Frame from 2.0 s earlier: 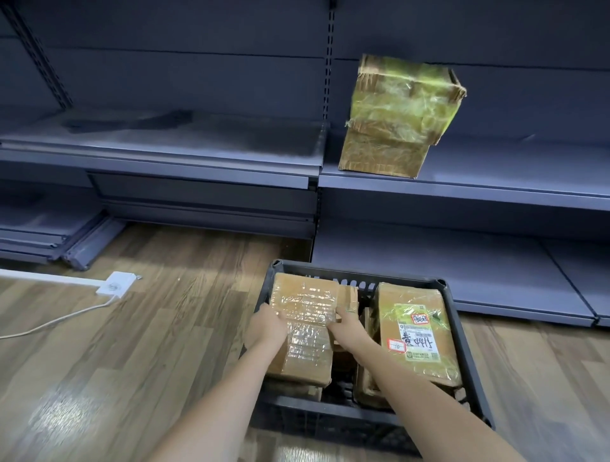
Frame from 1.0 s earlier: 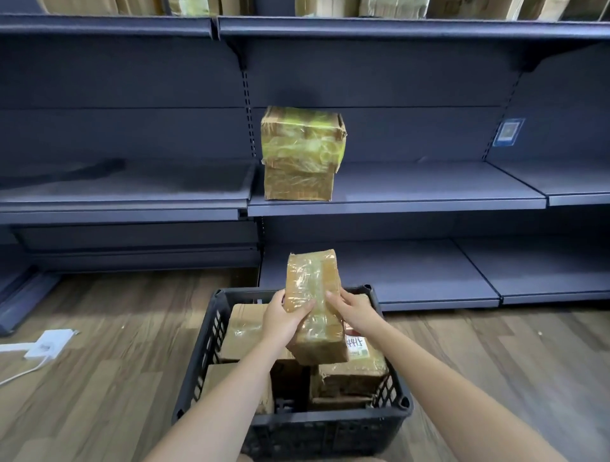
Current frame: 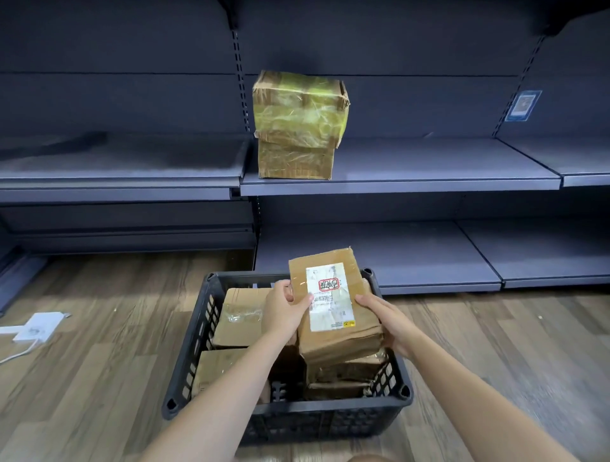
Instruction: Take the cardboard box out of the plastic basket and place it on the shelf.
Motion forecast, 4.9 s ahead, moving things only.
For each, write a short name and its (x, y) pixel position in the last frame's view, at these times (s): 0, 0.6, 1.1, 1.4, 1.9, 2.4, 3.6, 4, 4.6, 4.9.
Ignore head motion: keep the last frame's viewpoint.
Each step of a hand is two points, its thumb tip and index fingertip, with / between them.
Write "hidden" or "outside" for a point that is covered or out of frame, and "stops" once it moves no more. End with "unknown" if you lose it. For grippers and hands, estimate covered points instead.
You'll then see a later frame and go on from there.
cardboard box with red-stamped white label: (334, 305) (337, 327) (328, 280) (338, 282) (351, 302) (350, 304) (355, 319) stops
SF cardboard box with greenish label: (225, 373) (225, 373) (225, 373) (225, 373) (225, 373) (225, 373) (225, 373) (224, 365) (229, 359) (215, 339)
Kemen printed cardboard box: (242, 318) (242, 318) (242, 318) (242, 318) (242, 318) (242, 318) (256, 317) (261, 334) stops
left hand: (313, 292)/(292, 281) (326, 284)/(322, 280) (293, 277)/(292, 287) (309, 284)/(302, 300) (331, 310)/(322, 303) (293, 304)/(286, 299) (224, 344)/(223, 343) (213, 360)/(220, 336) (230, 346)/(218, 341) (227, 291)/(224, 297)
right hand: (351, 299)/(348, 302) (350, 293)/(342, 294) (344, 287)/(347, 287) (361, 281)/(356, 275) (377, 304)/(373, 294) (349, 290)/(352, 268) (279, 341)/(293, 340) (247, 368)/(251, 372) (265, 355)/(267, 361) (270, 285)/(264, 320)

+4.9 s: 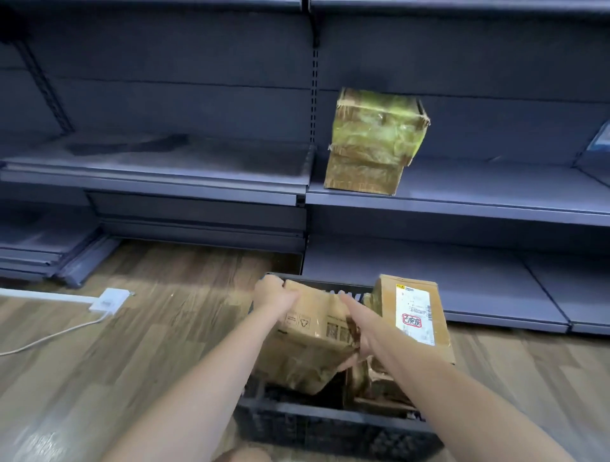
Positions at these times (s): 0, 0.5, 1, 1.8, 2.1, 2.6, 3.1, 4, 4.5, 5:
SF cardboard box with greenish label: (307, 335) (363, 276) (387, 276) (388, 301) (415, 272) (425, 296) (419, 296) (441, 300) stops
Kemen printed cardboard box: (310, 338) (310, 338) (310, 338) (310, 338) (310, 338) (310, 338) (310, 338) (307, 328) (311, 325) (284, 319)
left hand: (296, 292)/(291, 297) (318, 248)/(311, 259) (345, 263)/(323, 263) (369, 244)/(365, 255) (375, 266)/(362, 268) (397, 288)/(383, 276) (375, 283)/(357, 271) (286, 330)/(277, 333) (298, 318)/(280, 307) (245, 261)/(251, 257)
right hand: (338, 292)/(329, 325) (414, 249)/(405, 255) (441, 248)/(428, 265) (444, 259)/(432, 264) (475, 265)/(461, 277) (473, 299)/(478, 296) (448, 290)/(454, 276) (331, 336)/(345, 319) (331, 330)/(346, 311) (318, 272)/(333, 247)

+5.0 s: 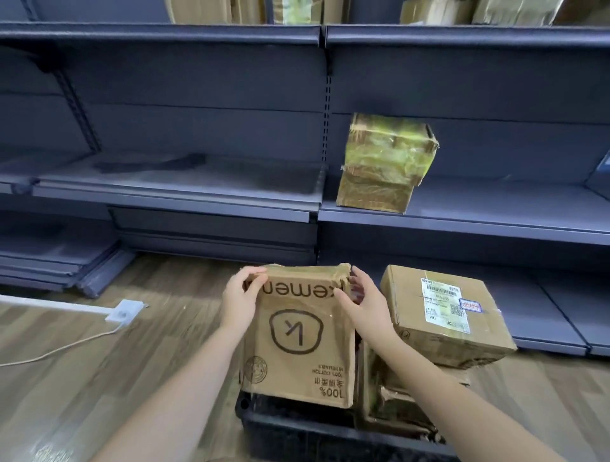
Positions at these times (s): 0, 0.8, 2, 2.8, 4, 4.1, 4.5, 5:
Kemen printed cardboard box: (299, 333) (312, 289) (287, 265) (300, 302) (319, 344) stops
left hand: (263, 276)/(268, 272) (248, 243)/(252, 251) (229, 263)/(247, 272) (259, 274)/(265, 281) (306, 351)/(294, 333) (309, 358)/(296, 337) (307, 365)/(297, 337) (312, 332)/(313, 328)
right hand: (333, 288)/(347, 264) (348, 272)/(340, 274) (336, 271)/(334, 276) (343, 283)/(362, 258) (341, 342)/(345, 338) (339, 345)/(342, 340) (345, 359)/(351, 340) (338, 337)/(342, 314)

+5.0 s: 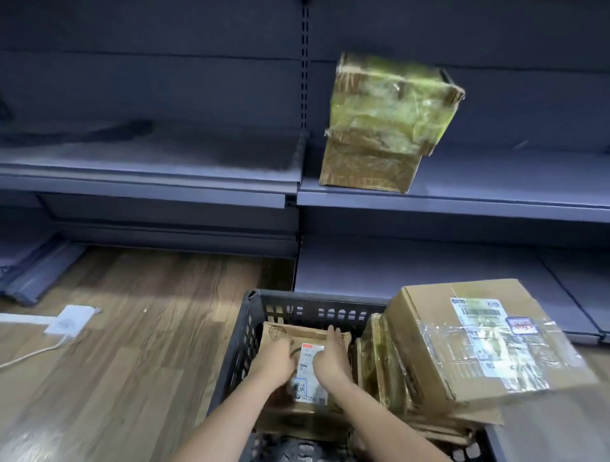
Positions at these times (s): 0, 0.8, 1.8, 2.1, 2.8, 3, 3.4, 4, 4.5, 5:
SF cardboard box with greenish label: (486, 345) (471, 342) (300, 340) (300, 345) stops
Kemen printed cardboard box: (305, 376) (301, 428) stops
cardboard box wrapped in yellow-green tape: (393, 105) (393, 105) (393, 105) (393, 105) (393, 105) (393, 105) (393, 105) (388, 103) (416, 77) (374, 240)
left hand: (293, 351)/(295, 343) (456, 347)/(416, 328) (287, 351)/(260, 321) (286, 362)/(263, 323) (309, 350)/(303, 337) (336, 298)/(326, 279) (362, 143)/(333, 125) (345, 121)/(337, 89) (364, 79)/(331, 27) (324, 240)/(296, 233)
right hand: (326, 357)/(331, 323) (541, 339)/(555, 337) (342, 353)/(341, 356) (330, 365)/(340, 348) (373, 325)/(368, 314) (433, 292)/(432, 271) (483, 162)/(491, 147) (427, 138)/(431, 118) (490, 120)/(512, 69) (440, 272)/(472, 219)

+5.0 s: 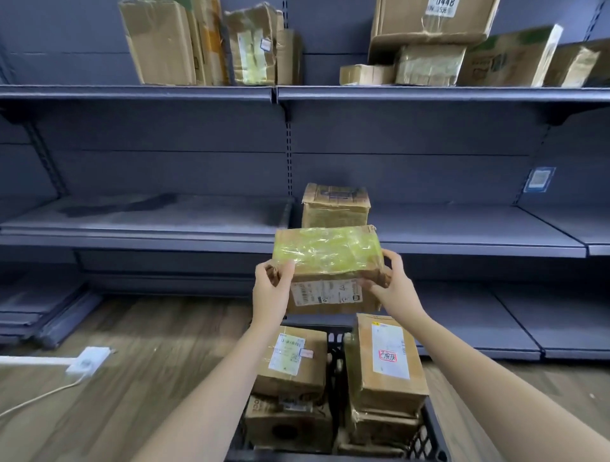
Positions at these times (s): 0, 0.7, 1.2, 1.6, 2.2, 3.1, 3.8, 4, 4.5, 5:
cardboard box wrapped in yellow-green tape: (328, 267) (297, 293) (297, 304) (301, 291) (282, 349) (285, 292) (276, 388) (276, 392) (276, 400) (276, 406)
left hand: (293, 262)/(280, 261) (258, 292)/(252, 282) (255, 285)/(237, 278) (282, 292)/(271, 276) (254, 331)/(245, 328) (247, 292)/(219, 279) (249, 365)/(241, 374) (247, 372)/(241, 374) (237, 384)/(238, 386) (246, 413)/(237, 398)
right hand: (358, 279)/(376, 251) (338, 282)/(338, 278) (332, 301)/(336, 300) (318, 327)/(340, 307) (318, 337)/(318, 333) (315, 302)/(317, 299) (308, 370)/(314, 373) (306, 375)/(313, 371) (300, 385)/(307, 387) (293, 413)/(329, 390)

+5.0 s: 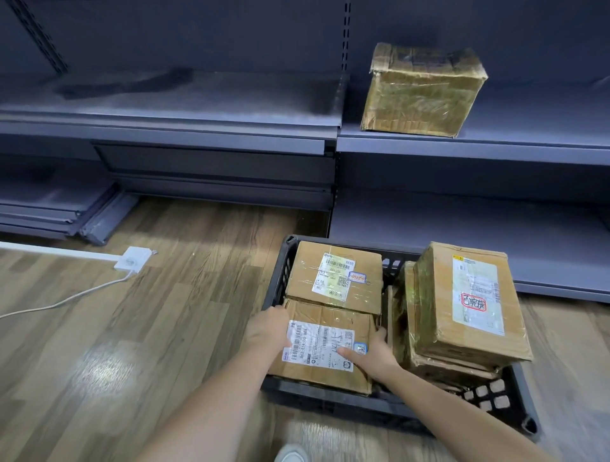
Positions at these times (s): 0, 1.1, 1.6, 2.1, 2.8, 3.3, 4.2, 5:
cardboard box wrapped in yellow-green tape: (322, 347) (349, 363) stops
worn taped cardboard box with blue markings: (423, 91) (423, 91) (423, 91) (429, 87) (433, 137) (413, 219) (351, 289) (327, 286)
left hand: (285, 342)/(276, 324) (358, 201)/(348, 188) (400, 119)/(364, 82) (397, 96)/(381, 54) (363, 130)/(359, 124) (350, 186)/(347, 175) (320, 211)/(319, 211) (295, 273)/(288, 253)
right hand: (339, 349)/(381, 325) (473, 181)/(475, 167) (476, 115)/(504, 95) (465, 109)/(484, 79) (501, 146)/(522, 112) (503, 170)/(481, 182) (411, 274)/(395, 277) (365, 292)/(383, 275)

